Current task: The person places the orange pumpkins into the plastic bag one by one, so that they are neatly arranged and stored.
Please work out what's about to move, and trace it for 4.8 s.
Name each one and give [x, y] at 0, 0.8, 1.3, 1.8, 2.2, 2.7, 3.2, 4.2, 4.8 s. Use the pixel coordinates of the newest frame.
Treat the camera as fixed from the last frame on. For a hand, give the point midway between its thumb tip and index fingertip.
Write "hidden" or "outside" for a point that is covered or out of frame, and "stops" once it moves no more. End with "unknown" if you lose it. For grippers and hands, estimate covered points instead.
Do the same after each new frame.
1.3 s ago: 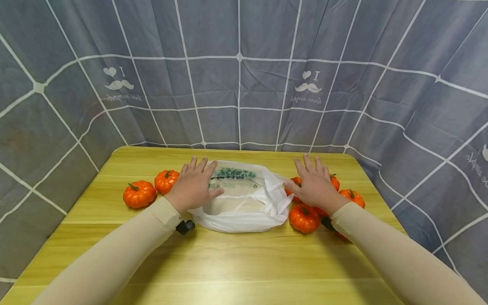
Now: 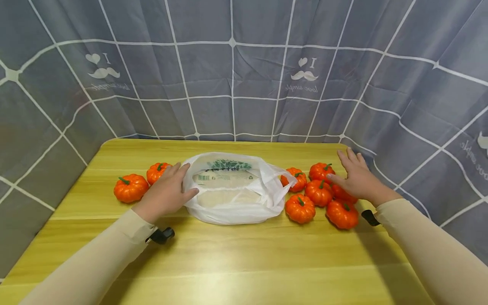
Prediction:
small orange pumpkin: [345, 191] [345, 191] [345, 191] [345, 190] [345, 189] [343, 166] [278, 159] [216, 173] [212, 176]

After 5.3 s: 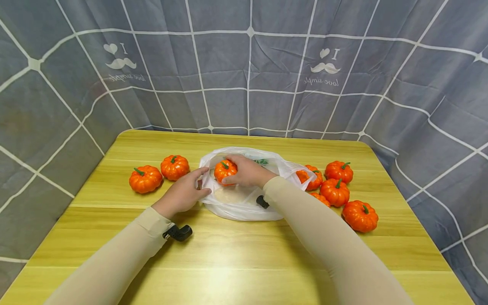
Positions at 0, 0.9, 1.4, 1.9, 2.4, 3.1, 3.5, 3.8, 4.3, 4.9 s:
right hand: [221, 168] [216, 169] [216, 170] [221, 170] [224, 170] [306, 140] [338, 149] [341, 156] [342, 161] [341, 169]

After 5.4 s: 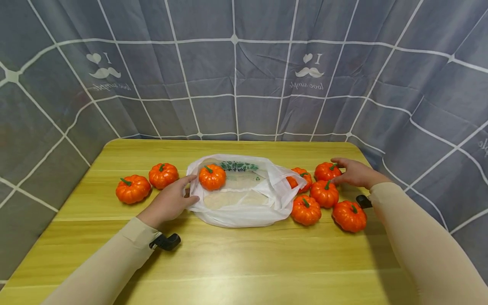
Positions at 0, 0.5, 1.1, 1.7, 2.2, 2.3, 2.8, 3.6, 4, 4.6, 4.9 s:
small orange pumpkin: [328, 174] [328, 174] [330, 170] [313, 144] [262, 160] [254, 164] [241, 174] [239, 175] stops
right hand: [328, 171] [328, 172] [329, 169] [311, 145] [262, 159] [254, 164] [239, 175] [237, 174] [236, 174] [235, 171] [237, 170]

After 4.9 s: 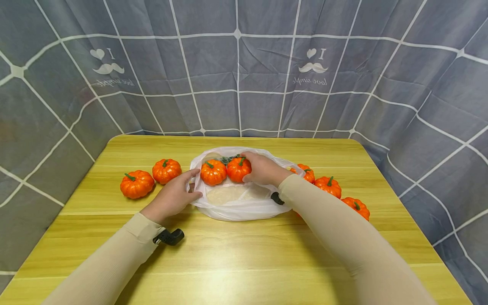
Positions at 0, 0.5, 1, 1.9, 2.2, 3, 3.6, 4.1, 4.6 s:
small orange pumpkin: [356, 209] [356, 209] [356, 209] [352, 211] [352, 211] [356, 202] [325, 176] [271, 169] [259, 175]
right hand: [239, 166] [266, 154] [315, 167] [348, 208] [348, 210] [351, 202] [320, 175] [268, 169] [255, 175]

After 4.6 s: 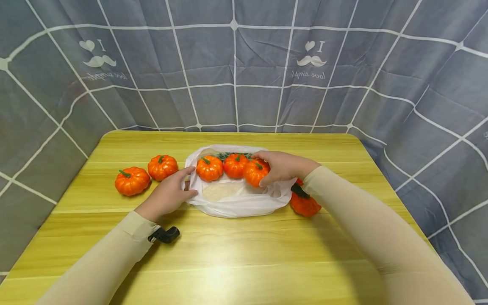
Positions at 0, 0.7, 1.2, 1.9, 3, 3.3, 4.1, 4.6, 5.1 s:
right hand: [253, 172] [256, 167] [258, 166] [261, 164] [273, 154] [288, 164] [302, 197] [303, 201] [300, 204]

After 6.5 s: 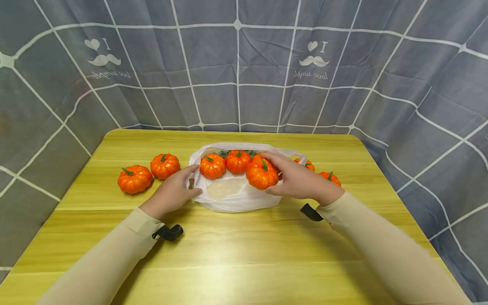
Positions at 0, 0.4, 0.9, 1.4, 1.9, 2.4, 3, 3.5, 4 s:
small orange pumpkin: [262, 174] [234, 170] [224, 182] [219, 187] stops
right hand: [259, 173] [231, 170] [224, 180] [218, 184] [216, 186] [214, 187] [218, 186] [239, 174] [302, 156]

